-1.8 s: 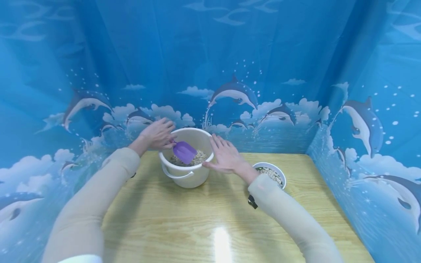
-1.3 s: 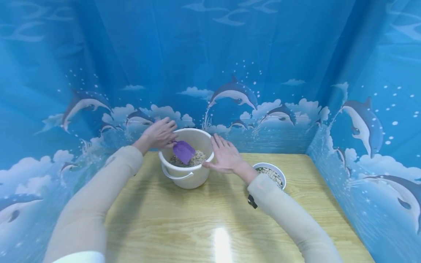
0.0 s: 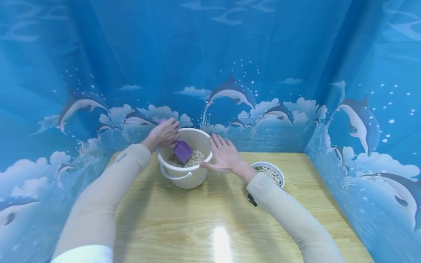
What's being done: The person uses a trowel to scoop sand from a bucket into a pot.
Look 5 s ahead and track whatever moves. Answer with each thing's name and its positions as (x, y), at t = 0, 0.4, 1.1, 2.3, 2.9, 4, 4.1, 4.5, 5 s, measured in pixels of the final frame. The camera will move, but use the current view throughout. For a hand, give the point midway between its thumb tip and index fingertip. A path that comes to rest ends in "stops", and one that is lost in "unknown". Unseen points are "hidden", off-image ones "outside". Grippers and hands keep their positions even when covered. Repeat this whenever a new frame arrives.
purple plastic trowel: (181, 149) (181, 149) (182, 149) (185, 155) (187, 157) (188, 160) stops
left hand: (174, 140) (175, 139) (177, 139) (182, 147) (182, 150) (185, 155) stops

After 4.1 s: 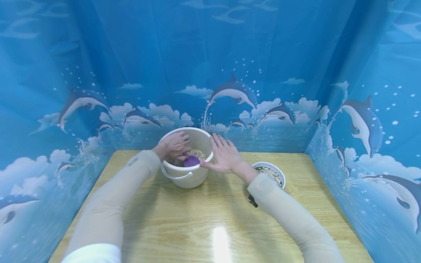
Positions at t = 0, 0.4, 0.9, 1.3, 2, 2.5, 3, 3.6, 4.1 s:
purple plastic trowel: (189, 160) (189, 160) (189, 159) (190, 158) (190, 155) (187, 150) stops
left hand: (185, 155) (186, 155) (185, 154) (186, 152) (184, 147) (178, 144) stops

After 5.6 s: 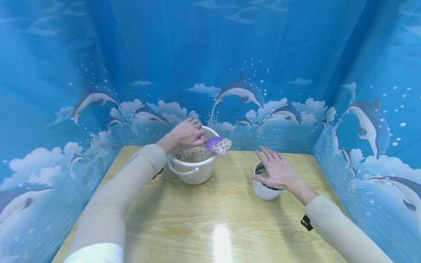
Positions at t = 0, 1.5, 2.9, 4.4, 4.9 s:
purple plastic trowel: (213, 144) (234, 154) (249, 160) stops
left hand: (202, 139) (225, 148) (239, 153) stops
right hand: (254, 163) (272, 175) (275, 174) unknown

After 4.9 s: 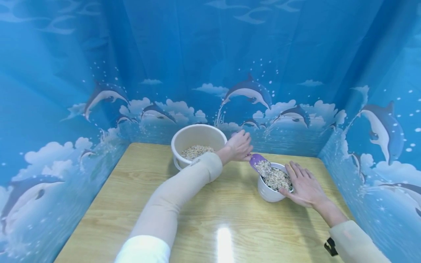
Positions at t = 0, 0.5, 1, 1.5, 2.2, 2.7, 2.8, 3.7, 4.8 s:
purple plastic trowel: (258, 162) (259, 161) (260, 161) (262, 158) (269, 157) (271, 157) (271, 157) (268, 157) (254, 153)
left hand: (248, 153) (249, 152) (250, 151) (253, 149) (260, 150) (263, 148) (262, 147) (258, 147) (242, 144)

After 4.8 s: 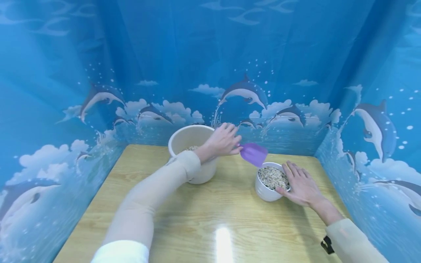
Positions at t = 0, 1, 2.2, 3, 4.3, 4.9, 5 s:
purple plastic trowel: (251, 153) (224, 146) (200, 144) (194, 145) stops
left hand: (239, 144) (212, 140) (187, 138) (182, 138) stops
right hand: (280, 176) (280, 176) (279, 176) (255, 170) (222, 149) (215, 146) (215, 146)

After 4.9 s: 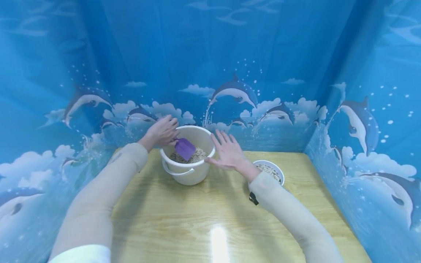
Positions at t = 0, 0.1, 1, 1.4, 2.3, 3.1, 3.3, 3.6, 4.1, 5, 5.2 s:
purple plastic trowel: (183, 148) (182, 147) (180, 145) (180, 145) (182, 149) (185, 154) (185, 154) (191, 157) stops
left hand: (174, 138) (174, 137) (174, 135) (175, 134) (179, 142) (181, 147) (180, 147) (184, 152) stops

